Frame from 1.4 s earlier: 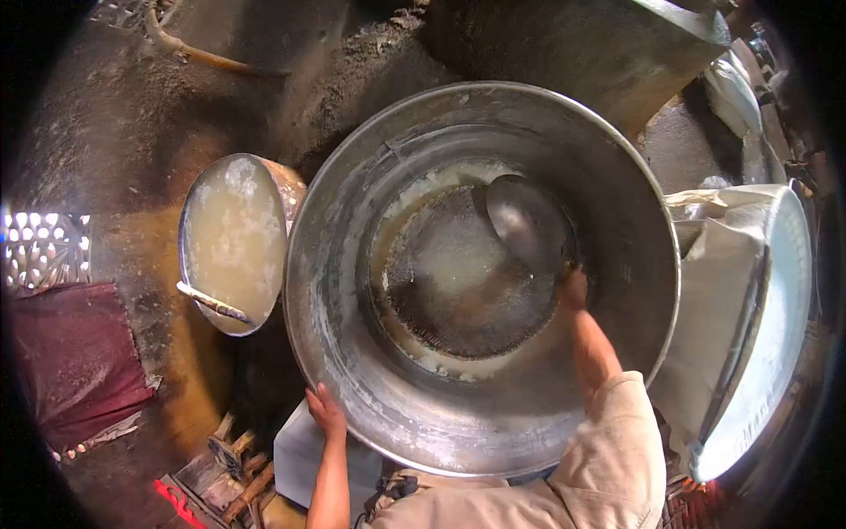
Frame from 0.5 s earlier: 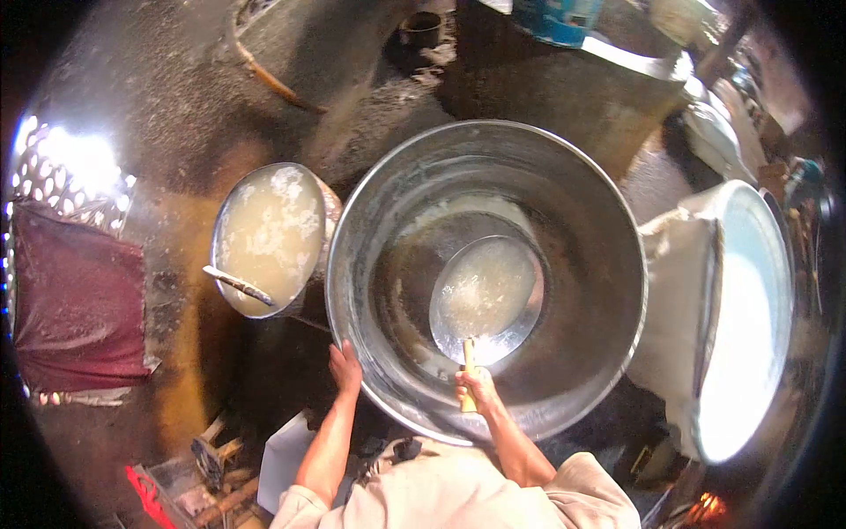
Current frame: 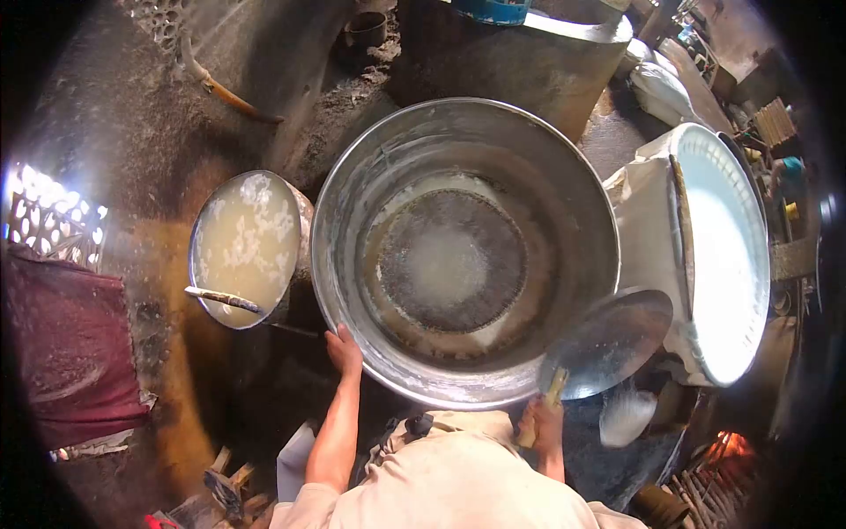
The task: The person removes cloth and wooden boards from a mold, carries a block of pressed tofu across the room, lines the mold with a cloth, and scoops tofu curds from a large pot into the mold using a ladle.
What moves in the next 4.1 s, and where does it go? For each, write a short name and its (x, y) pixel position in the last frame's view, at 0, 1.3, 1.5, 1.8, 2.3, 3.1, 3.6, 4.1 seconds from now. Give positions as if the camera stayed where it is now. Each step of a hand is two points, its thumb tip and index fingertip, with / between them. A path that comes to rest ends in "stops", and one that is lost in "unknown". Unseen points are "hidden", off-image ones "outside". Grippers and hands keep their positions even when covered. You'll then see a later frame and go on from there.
metal ladle with wooden handle: (605, 344) (451, 250) (528, 277) (592, 419) (464, 328) (320, 336) stops
left hand: (341, 325)/(330, 331) (340, 326)/(336, 335) (340, 325)/(335, 333) (342, 323)/(337, 328) (309, 411)/(312, 406) (322, 453)/(326, 453) (361, 355)/(328, 349) (361, 355)/(326, 360)
right hand: (534, 398)/(538, 396) (442, 327)/(447, 327) (498, 370)/(503, 369) (516, 456)/(519, 454) (476, 421)/(489, 411) (325, 348)/(327, 339) (503, 298)/(504, 297) (521, 289)/(525, 289)

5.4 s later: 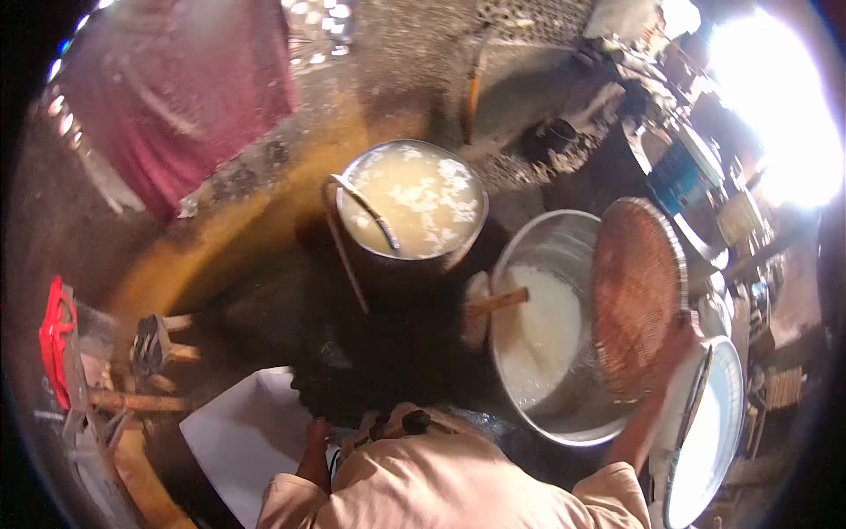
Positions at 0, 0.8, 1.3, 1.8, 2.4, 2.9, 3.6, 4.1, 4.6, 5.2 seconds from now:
metal ladle with wooden handle: (478, 311) hidden hidden hidden (469, 302) (456, 304) (586, 340) (524, 343) (485, 381) (561, 348)
round woven bamboo strainer basket: (640, 299) (307, 236) (306, 294) (280, 250) (284, 256) stops
left hand: (322, 413)/(326, 416) (247, 438)/(252, 439) (236, 428)/(243, 433) (228, 403)/(234, 407) (282, 426)/(289, 428) (371, 383)/(372, 384) (478, 323)/(460, 329) (464, 331)/(447, 339) (464, 335)/(454, 343) (440, 371)/(438, 368)
right hand: (681, 315)/(684, 315) (318, 184)/(323, 188) (286, 263)/(296, 265) (245, 192)/(246, 190) (487, 296)/(476, 276) (531, 315)/(531, 291) (593, 360)/(591, 364) (555, 362)/(553, 352) (525, 397)/(520, 390) (615, 379)/(615, 378)

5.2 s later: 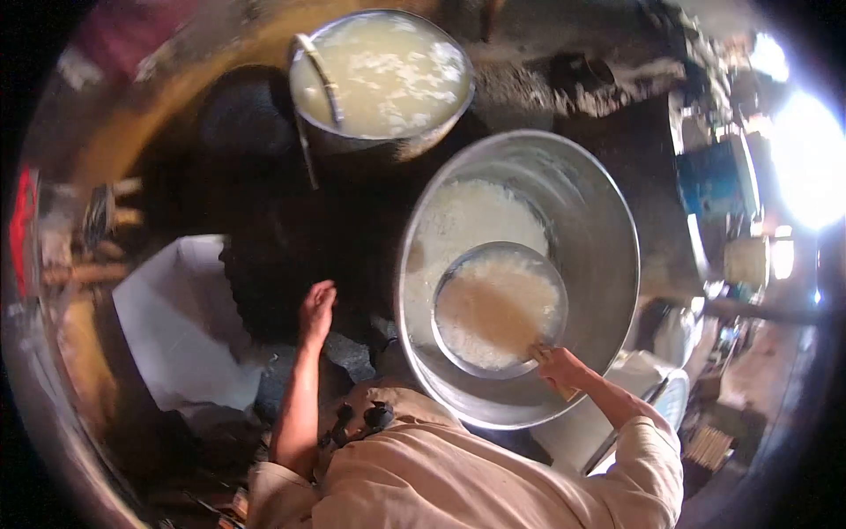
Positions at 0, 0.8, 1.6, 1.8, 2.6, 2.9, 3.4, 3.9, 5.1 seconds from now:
metal ladle with wooden handle: (500, 309) (189, 339) (150, 298) (121, 246) (556, 281) (518, 236) (511, 216) (438, 244) (163, 338)
left hand: (331, 290)/(333, 284) (209, 426)/(215, 423) (225, 420)/(228, 417) (212, 395)/(214, 390) (395, 235)/(379, 245) (387, 239)/(372, 251) (401, 239)/(392, 252) (259, 349)/(261, 342) (219, 445)/(224, 439)
right hand: (544, 383)/(545, 380) (226, 375)/(225, 370) (172, 317)/(181, 301) (164, 276)/(169, 255) (522, 298)/(520, 302) (497, 262)/(496, 268) (506, 269)/(506, 265) (520, 323)/(517, 318) (192, 360)/(193, 347)

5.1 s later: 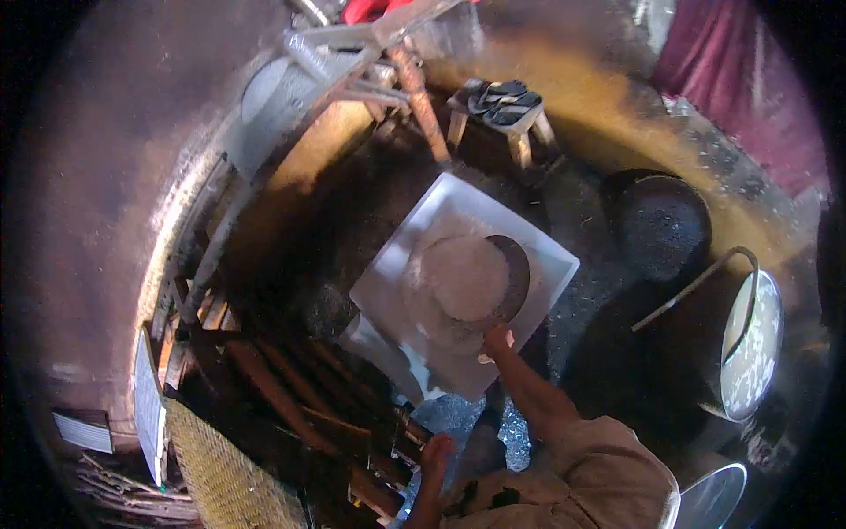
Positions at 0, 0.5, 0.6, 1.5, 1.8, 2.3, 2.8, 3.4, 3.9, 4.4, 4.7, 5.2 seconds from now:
metal ladle with wooden handle: (478, 280) (735, 387) (732, 441) (641, 468) (627, 472) outside (656, 484) (462, 306) (502, 288) (725, 476) outside (599, 517)
left hand: (443, 438)/(447, 435) (611, 464)/(608, 456) (649, 480)/(646, 474) (676, 487)/(661, 475) (668, 488)/(654, 485) (673, 486)/(669, 479) (498, 437)/(498, 429) (440, 459)/(443, 457) (462, 465)/(463, 457) (628, 505)/(625, 498) (663, 509)/(655, 504) (664, 509)/(652, 496)
right hand: (482, 335)/(493, 326) (698, 456)/(710, 446) (691, 501)/(699, 494) (621, 499)/(627, 492) (609, 508)/(610, 503) outside outside/(651, 528) (469, 370)/(474, 359) (501, 340)/(509, 326) outside/(690, 521) outside outside

